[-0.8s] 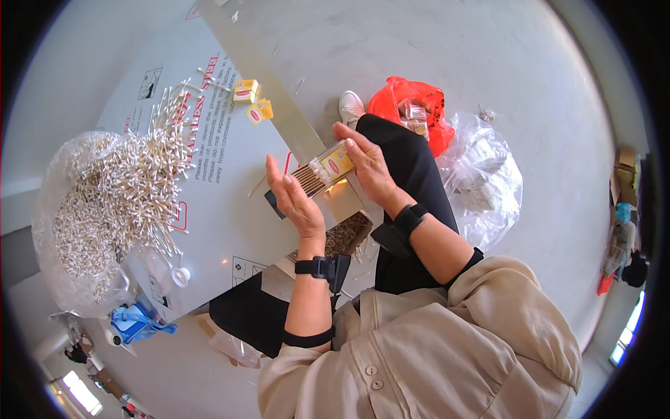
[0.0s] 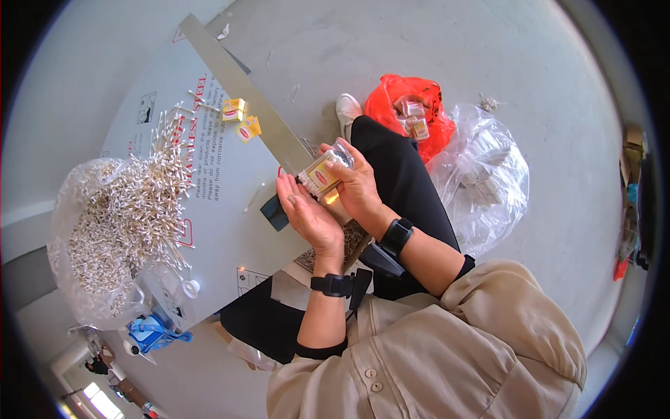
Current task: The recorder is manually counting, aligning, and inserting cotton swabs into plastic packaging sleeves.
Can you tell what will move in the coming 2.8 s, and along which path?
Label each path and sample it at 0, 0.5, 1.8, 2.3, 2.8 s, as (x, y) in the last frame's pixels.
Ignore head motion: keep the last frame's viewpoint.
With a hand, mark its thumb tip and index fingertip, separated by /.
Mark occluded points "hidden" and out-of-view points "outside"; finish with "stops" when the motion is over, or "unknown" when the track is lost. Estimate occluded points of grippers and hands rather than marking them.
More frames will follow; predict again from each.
clear plastic sleeve with yellow label: (326, 172) (329, 168) (334, 165) (336, 161) (360, 144)
bundle of cotton swabs: (321, 175) (327, 170) (331, 167) (334, 163) (358, 146)
left hand: (288, 196)/(278, 174) (286, 189)/(281, 168) (291, 177)/(295, 170) (319, 170)/(302, 163) (320, 172)/(310, 160)
right hand: (327, 161)/(337, 139) (324, 163)/(328, 143) (325, 165)/(327, 142) (329, 158)/(330, 137) (361, 132)/(357, 121)

